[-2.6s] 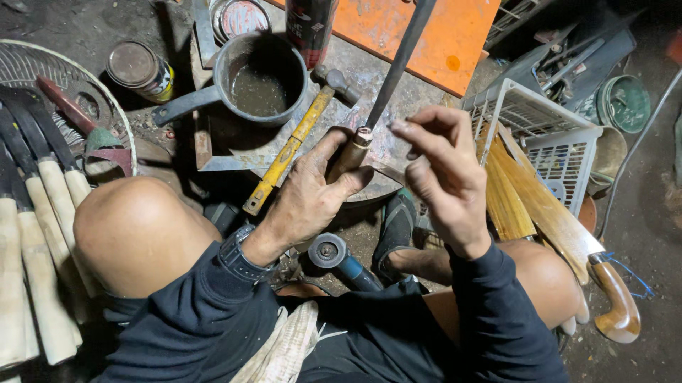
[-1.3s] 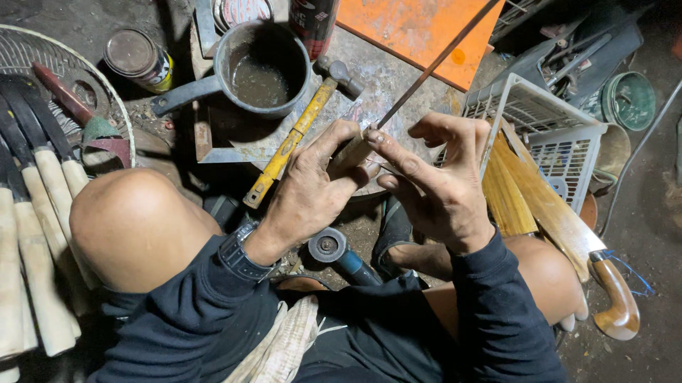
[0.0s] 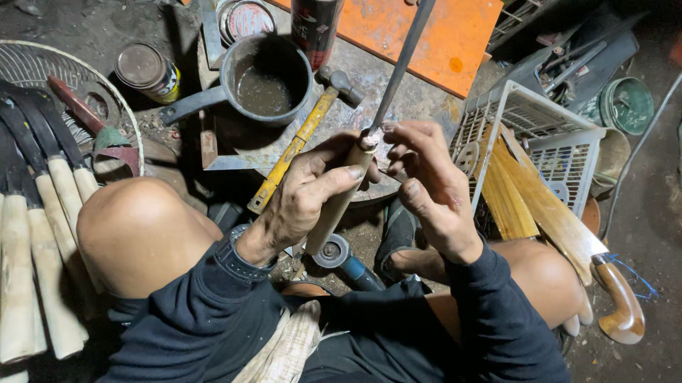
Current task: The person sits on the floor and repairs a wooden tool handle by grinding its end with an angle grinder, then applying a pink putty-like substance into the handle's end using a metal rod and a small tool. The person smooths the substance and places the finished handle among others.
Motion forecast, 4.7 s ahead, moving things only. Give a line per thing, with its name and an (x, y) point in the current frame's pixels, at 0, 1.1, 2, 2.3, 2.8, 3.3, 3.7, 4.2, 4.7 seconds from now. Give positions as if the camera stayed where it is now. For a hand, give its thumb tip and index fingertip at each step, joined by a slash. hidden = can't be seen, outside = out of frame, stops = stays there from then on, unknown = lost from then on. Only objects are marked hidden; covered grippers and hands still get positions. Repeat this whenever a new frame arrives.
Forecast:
curved blade with pale wooden handle: (371, 136) (370, 144) (350, 137) (353, 134) (359, 144) (364, 146) (359, 146) (327, 126) (317, 125)
left hand: (353, 171)/(373, 165) (354, 174)/(375, 155) (350, 170)/(363, 151) (352, 174)/(363, 147) (354, 181)/(362, 152) (356, 186)/(368, 152) (357, 179)/(368, 156) (325, 161)/(336, 142) (319, 157)/(326, 138)
right hand: (405, 188)/(388, 133) (379, 179)/(381, 144) (371, 207)/(369, 149) (357, 207)/(363, 146) (386, 195)/(383, 136) (371, 180)/(366, 144) (392, 172)/(383, 147) (403, 124)/(383, 137) (386, 151)/(378, 145)

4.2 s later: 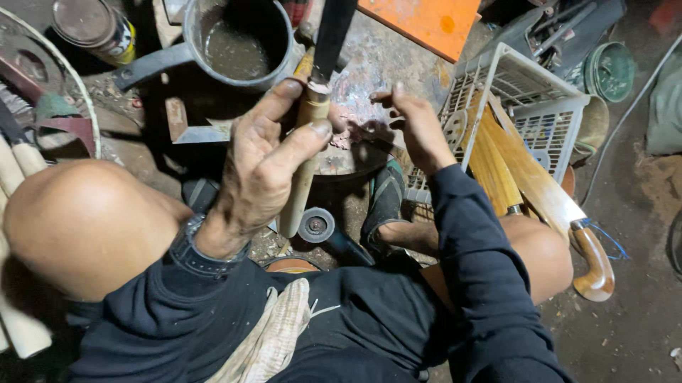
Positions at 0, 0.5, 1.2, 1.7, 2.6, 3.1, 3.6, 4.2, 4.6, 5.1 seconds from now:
curved blade with pale wooden handle: (319, 85) (307, 84) (265, 68) (191, 59) (245, 89) (300, 114) (302, 132) (296, 105) (295, 107) (304, 107)
left hand: (317, 129)/(329, 106) (310, 124)/(317, 101) (261, 114)/(284, 87) (196, 112)/(229, 75) (219, 119)/(274, 119) (264, 136)/(305, 121) (277, 161)/(322, 151) (288, 138)/(292, 118) (299, 139)/(281, 117) (297, 145)/(291, 120)
right hand: (398, 86)/(375, 100) (377, 116)/(367, 109) (409, 136)/(398, 123) (401, 129)/(394, 121) (275, 49)/(249, 13) (325, 141)/(304, 113) (332, 161)/(317, 125) (323, 165)/(315, 105) (304, 179)/(311, 102) (321, 170)/(316, 107)

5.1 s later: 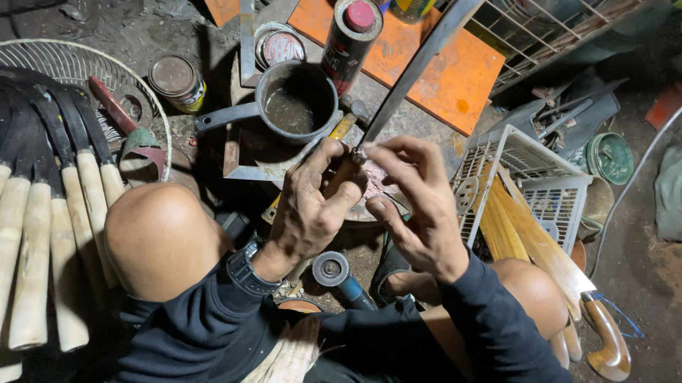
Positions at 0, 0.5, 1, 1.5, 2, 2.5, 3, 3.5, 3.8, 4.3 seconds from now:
curved blade with pale wooden handle: (360, 153) (367, 158) (363, 157) (378, 157) (408, 200) (460, 222) (348, 215) (349, 171) (356, 217) (381, 243)
dirty off-white rag: (290, 352) (290, 352) (290, 352) (290, 352) (290, 352) (290, 352) (290, 352) (348, 340) outside outside
left hand: (352, 179)/(349, 162) (357, 189)/(362, 173) (357, 190)/(352, 165) (370, 191)/(366, 171) (402, 226)/(397, 205) (459, 244)/(447, 222) (375, 201)/(371, 189) (351, 192)/(347, 184) (339, 235)/(343, 221) (357, 285)/(361, 258)
right hand: (369, 199)/(373, 152) (391, 195)/(372, 163) (366, 214)/(368, 163) (375, 204)/(376, 156) (551, 283)/(545, 263) (466, 358)/(461, 338) (344, 335)/(329, 311) (439, 275)/(423, 256) (396, 263)/(393, 234) (377, 259)/(383, 249)

